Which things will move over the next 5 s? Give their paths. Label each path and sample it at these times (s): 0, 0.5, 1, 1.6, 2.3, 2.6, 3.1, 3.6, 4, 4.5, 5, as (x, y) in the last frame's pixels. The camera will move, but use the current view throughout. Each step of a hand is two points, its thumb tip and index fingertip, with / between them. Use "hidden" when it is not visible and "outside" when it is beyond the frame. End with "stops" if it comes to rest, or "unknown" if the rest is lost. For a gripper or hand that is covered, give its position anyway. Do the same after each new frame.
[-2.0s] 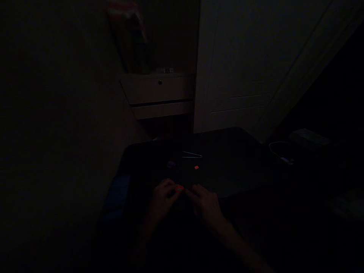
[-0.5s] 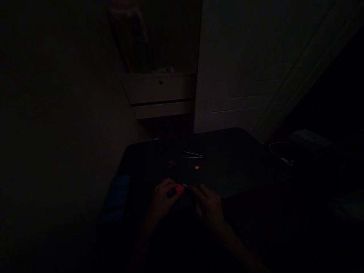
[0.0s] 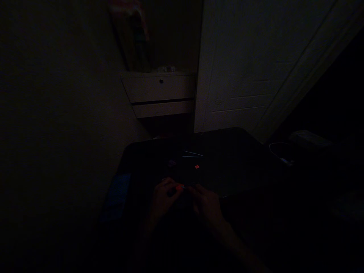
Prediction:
right hand: (196, 198)/(186, 189) (193, 193)/(184, 190) (195, 199)/(184, 189) (195, 196)/(186, 187) (196, 198)/(185, 188) (193, 205)/(181, 189) (193, 203)/(182, 189) (192, 202)/(183, 190) (191, 200)/(180, 191) (197, 197)/(186, 185) (197, 194)/(186, 187)

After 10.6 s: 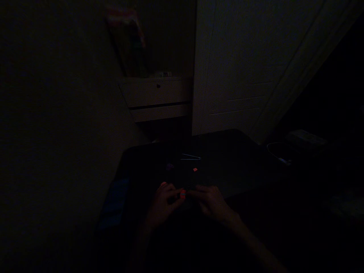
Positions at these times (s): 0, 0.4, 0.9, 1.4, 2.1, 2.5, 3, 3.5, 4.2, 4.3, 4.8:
thin dark metal-tipped hand tool: (192, 194) (193, 192) (193, 195) (193, 196) (192, 195) (192, 193) (192, 192) (192, 193) (191, 201) stops
right hand: (198, 199)/(185, 194) (200, 198)/(188, 193) (201, 202)/(186, 196) (199, 201)/(186, 198) (198, 198)/(186, 195) (195, 195)/(187, 194) (194, 193)/(187, 190) (198, 198)/(188, 190) (196, 212)/(184, 193) (194, 213)/(183, 194) (194, 209)/(184, 193)

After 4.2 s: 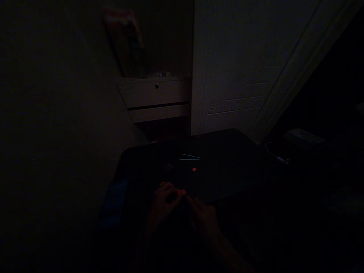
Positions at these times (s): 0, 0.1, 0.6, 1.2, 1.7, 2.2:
right hand: (194, 212)/(183, 194) (193, 213)/(182, 195) (193, 209)/(182, 194) (193, 209)/(180, 196) (195, 206)/(184, 192) (196, 202)/(187, 190)

